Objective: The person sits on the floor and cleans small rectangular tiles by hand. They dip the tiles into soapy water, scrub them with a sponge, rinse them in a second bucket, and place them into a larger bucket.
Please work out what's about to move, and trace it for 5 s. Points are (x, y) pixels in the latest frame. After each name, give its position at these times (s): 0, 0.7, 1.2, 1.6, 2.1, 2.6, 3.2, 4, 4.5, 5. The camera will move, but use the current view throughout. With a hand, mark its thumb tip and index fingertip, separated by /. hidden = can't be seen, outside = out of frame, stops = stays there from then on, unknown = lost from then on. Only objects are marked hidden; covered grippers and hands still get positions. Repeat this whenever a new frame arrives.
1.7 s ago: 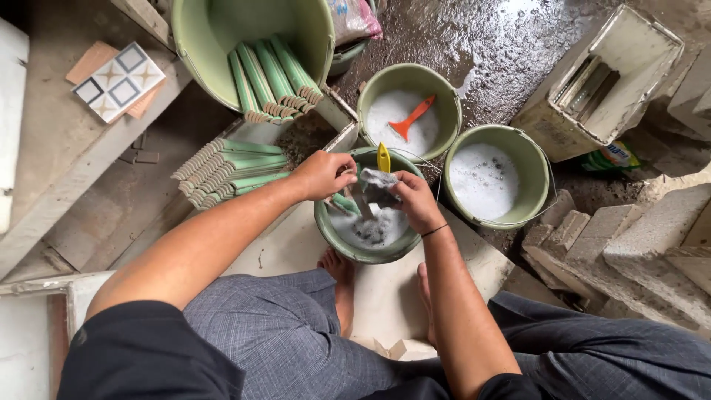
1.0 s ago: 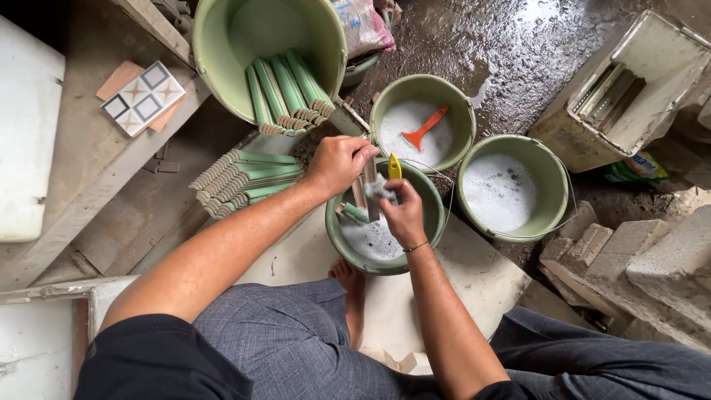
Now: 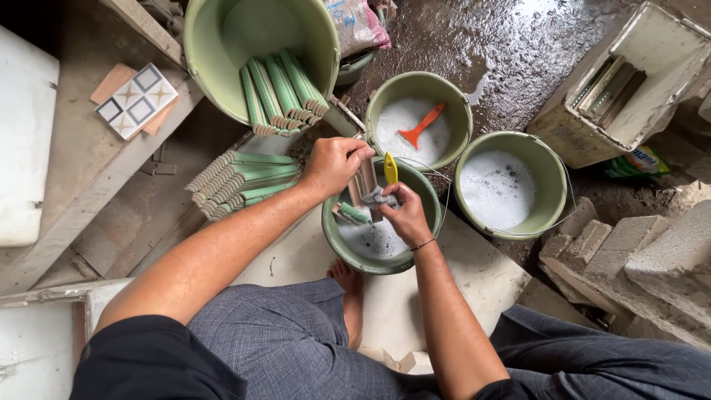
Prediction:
narrow green and tan tile strip: (370, 186) (377, 196) (373, 203) (373, 203) (375, 201) (376, 201) (369, 204) (372, 188) (375, 185) (377, 185)
gray soapy sponge: (380, 199) (394, 173) (388, 190) (385, 187) (388, 187) (391, 184) (390, 191) (395, 187) (387, 178) (380, 187)
left hand: (373, 148)/(372, 151) (379, 196)/(372, 200) (368, 218)/(357, 226) (368, 215)/(354, 224) (366, 212)/(353, 220) (371, 213)/(357, 222) (358, 210)/(348, 213) (358, 202)/(348, 204) (373, 194)/(362, 202) (371, 195)/(359, 205)
right hand: (378, 208)/(381, 195) (385, 176)/(400, 162) (388, 188)/(398, 182) (397, 179)/(396, 179) (397, 178)/(392, 181) (395, 177)/(395, 175) (394, 178)/(393, 180) (399, 176)/(392, 172) (381, 176)/(392, 176) (380, 188)/(387, 184)

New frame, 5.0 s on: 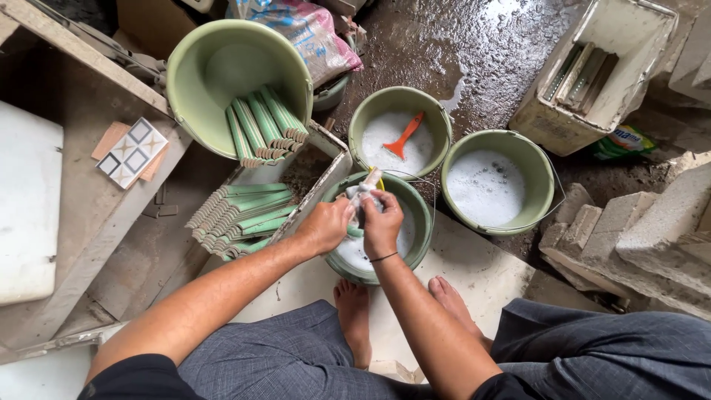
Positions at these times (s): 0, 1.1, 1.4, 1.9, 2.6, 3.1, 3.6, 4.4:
narrow green and tan tile strip: (358, 196) (346, 193) (337, 171) (346, 179) (353, 169) (360, 189) (362, 192) (358, 188)
gray soapy sponge: (363, 198) (348, 200) (362, 212) (356, 194) (404, 182) (394, 187) (385, 191) (381, 188)
left hand: (353, 206)/(344, 217) (346, 146)/(341, 162) (327, 124)/(324, 145) (341, 133)/(334, 153) (319, 157)/(323, 153) (347, 195)/(342, 206) (350, 197)/(341, 204) (344, 195)/(337, 196)
right hand: (363, 198)/(370, 194) (349, 200)/(349, 191) (356, 215)/(354, 207) (350, 198)/(351, 191) (403, 168)/(411, 166) (412, 171)/(408, 169) (393, 173)/(388, 169) (389, 175)/(389, 170)

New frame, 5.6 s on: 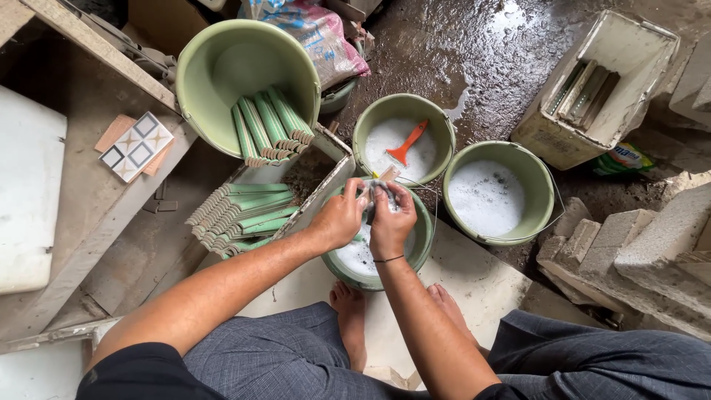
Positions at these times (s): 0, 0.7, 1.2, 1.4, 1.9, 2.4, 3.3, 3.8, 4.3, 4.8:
narrow green and tan tile strip: (369, 192) (369, 201) (372, 199) (367, 193) (384, 173) (380, 178) (351, 193) (349, 203) (350, 191) (347, 188)
gray soapy sponge: (381, 194) (395, 191) (404, 191) (393, 190) (376, 197) (370, 200) (364, 204) (367, 204) (366, 200) (360, 203)
left hand: (360, 200)/(362, 187) (361, 211)/(363, 198) (355, 216)/(362, 202) (353, 204)/(360, 190) (360, 200)/(355, 206) (356, 205)/(349, 210) (365, 164)/(353, 177) (359, 166)/(346, 186) (354, 155)/(344, 179) (345, 154)/(338, 179)
right hand: (375, 187)/(386, 184) (395, 181)/(401, 178) (408, 181)/(414, 179) (392, 178)/(397, 176) (372, 188)/(377, 186) (368, 193)/(374, 190) (352, 201)/(355, 195) (353, 199)/(356, 192) (354, 194)/(361, 189) (349, 202)/(354, 195)

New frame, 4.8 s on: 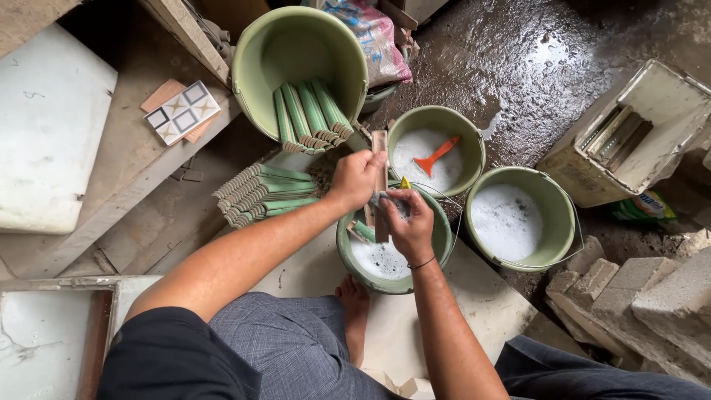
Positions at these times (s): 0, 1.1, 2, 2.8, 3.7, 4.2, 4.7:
narrow green and tan tile strip: (381, 187) (364, 215) (358, 181) (376, 185) (377, 177) stops
gray soapy sponge: (391, 203) (403, 175) (369, 188) (396, 166) (403, 160) (414, 168) (412, 168)
left hand: (386, 154)/(373, 176) (390, 172)/(400, 170) (361, 137)/(372, 144) (386, 160)/(392, 177) (385, 163)/(381, 176) (380, 156)/(386, 165) (379, 153)/(388, 160)
right hand: (381, 201)/(387, 195) (399, 170)/(406, 168) (361, 191)/(368, 188) (388, 158)/(395, 155) (387, 165)/(392, 151) (407, 162)/(412, 154) (402, 160)/(410, 153)

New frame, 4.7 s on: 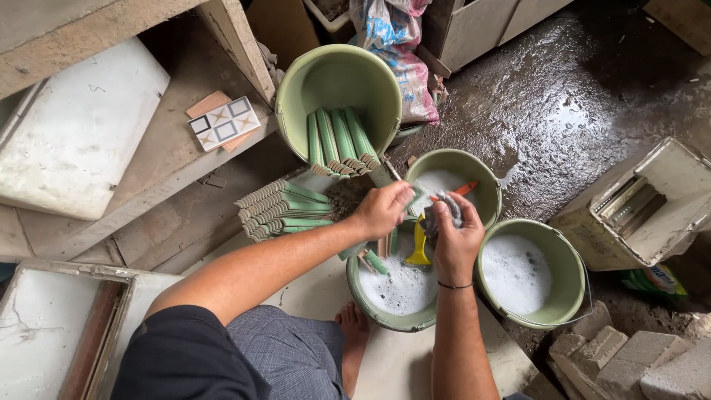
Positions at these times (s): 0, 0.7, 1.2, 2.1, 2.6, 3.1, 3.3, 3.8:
narrow green and tan tile strip: (403, 209) (407, 215) (383, 208) (393, 209) (390, 200) (397, 211) (397, 205) (402, 205)
gray soapy sponge: (442, 211) (433, 209) (428, 212) (416, 175) (407, 176) (416, 184) (402, 230) (395, 251)
left hand: (411, 191)/(417, 199) (417, 201)/(411, 215) (404, 170)/(404, 175) (406, 160)/(423, 162) (392, 151)/(410, 149) (397, 163)/(415, 162) (395, 159)/(415, 156) (401, 161)/(420, 158)
right hand: (434, 202)/(442, 196) (417, 209)/(430, 197) (433, 204)/(436, 193) (405, 176)/(406, 168) (390, 181)/(394, 180) (406, 189)/(409, 189) (396, 237)/(397, 235) (392, 256)/(389, 255)

